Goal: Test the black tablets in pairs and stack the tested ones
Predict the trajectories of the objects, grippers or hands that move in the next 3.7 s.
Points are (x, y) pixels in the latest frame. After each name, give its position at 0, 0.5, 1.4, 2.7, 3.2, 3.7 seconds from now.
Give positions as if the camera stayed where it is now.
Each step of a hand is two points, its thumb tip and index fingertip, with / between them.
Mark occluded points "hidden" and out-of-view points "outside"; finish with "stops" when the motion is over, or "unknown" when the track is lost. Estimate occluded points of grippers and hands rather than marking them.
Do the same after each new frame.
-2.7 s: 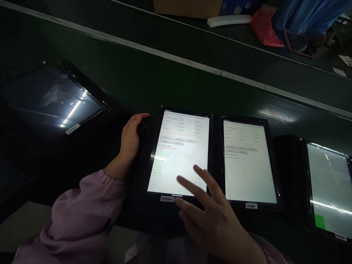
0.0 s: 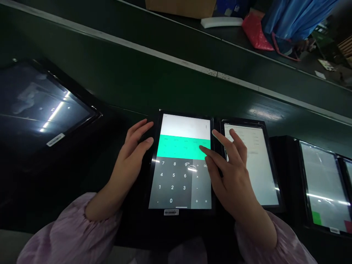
left hand: (150, 136)/(155, 125) (161, 152)/(157, 124) (162, 149)/(155, 124) (164, 126)/(158, 114) unknown
right hand: (208, 157)/(196, 148) (183, 174)/(171, 165) (209, 156)/(198, 148) (226, 157)/(213, 148) (229, 157)/(216, 149) (230, 156)/(218, 145)

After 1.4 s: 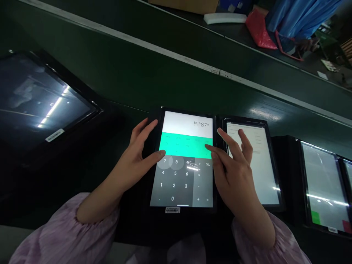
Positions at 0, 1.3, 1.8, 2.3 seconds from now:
left hand: (164, 147)/(157, 121) (166, 124)/(160, 111) unknown
right hand: (211, 155)/(200, 147) (229, 156)/(216, 147) (232, 156)/(219, 148) (232, 155)/(221, 144)

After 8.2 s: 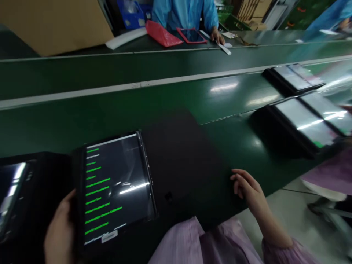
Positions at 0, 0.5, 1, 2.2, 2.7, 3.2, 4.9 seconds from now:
black tablet in folio case: hidden (135, 184) (227, 143) (257, 128) stops
black tablet in folio case: hidden hidden hidden outside outside outside (143, 173)
black tablet in folio case: hidden hidden hidden outside outside (89, 163) (197, 153)
right hand: (233, 170)/(232, 170) (230, 153)/(219, 156) (299, 155)/(289, 148) (213, 156)/(209, 146) unknown

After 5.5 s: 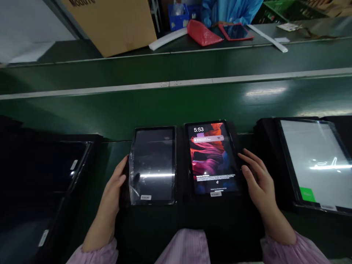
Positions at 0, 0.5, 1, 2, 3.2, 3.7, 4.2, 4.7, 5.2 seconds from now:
left hand: (124, 167)/(124, 152) (135, 165)/(116, 147) (136, 177)/(117, 151) (130, 181)/(118, 154) (140, 174)/(114, 150) (130, 190)/(127, 161) (147, 187)/(121, 155) (129, 187)/(114, 156) (130, 185)/(116, 156)
right hand: (242, 164)/(235, 155) (228, 175)/(217, 168) (228, 180)/(216, 177) (215, 182)/(206, 181) (213, 186)/(200, 184) (213, 182)/(198, 183) (214, 183)/(197, 181) (210, 175)/(195, 173) (231, 157)/(220, 153)

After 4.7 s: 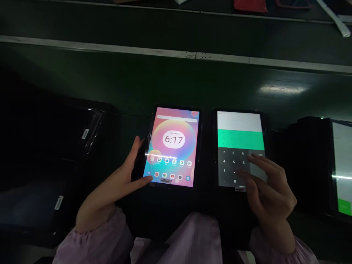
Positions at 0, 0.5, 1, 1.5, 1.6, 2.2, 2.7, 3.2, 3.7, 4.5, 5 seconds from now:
black tablet in folio case: (172, 147) (172, 147) (172, 147) (172, 148) (172, 148) (172, 149) (173, 149) (179, 150) stops
left hand: (149, 169)/(131, 133) (150, 167)/(132, 133) (150, 148)/(139, 133) (148, 136)/(145, 129) (146, 136)/(145, 130) (146, 141)/(147, 133) (150, 131)/(148, 128) (153, 133)/(154, 123) (155, 136)/(156, 123) (161, 145)/(156, 123) (157, 144)/(156, 123)
right hand: (247, 173)/(232, 168) (274, 157)/(261, 150) (264, 145)/(252, 141) (253, 154)/(240, 154) (245, 157)/(234, 158) (270, 146)/(257, 142) (263, 146)/(251, 141) (202, 147)/(193, 141) (197, 143)/(188, 141) (197, 146)/(189, 146) (198, 142)/(191, 143)

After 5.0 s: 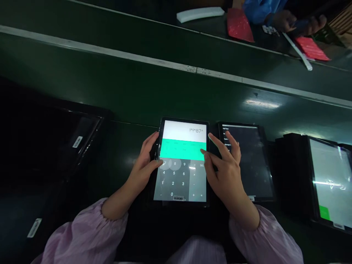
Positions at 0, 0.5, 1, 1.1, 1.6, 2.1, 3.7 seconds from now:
black tablet in folio case: (181, 161) (182, 161) (180, 161) (180, 161) (174, 163) (177, 163) (174, 164)
black tablet in folio case: (246, 162) (246, 162) (243, 162) (242, 162) (242, 171) stops
left hand: (159, 155)/(158, 133) (158, 142)/(160, 128) (163, 130)/(165, 114) (165, 131)/(165, 113) (157, 136)/(159, 122) (157, 139)/(159, 122) (159, 128)/(160, 118)
right hand: (203, 155)/(193, 154) (246, 144)/(237, 138) (275, 153)/(268, 148) (275, 157)/(267, 153) (268, 175)/(262, 164) (250, 176)/(240, 171) (257, 156)/(245, 147)

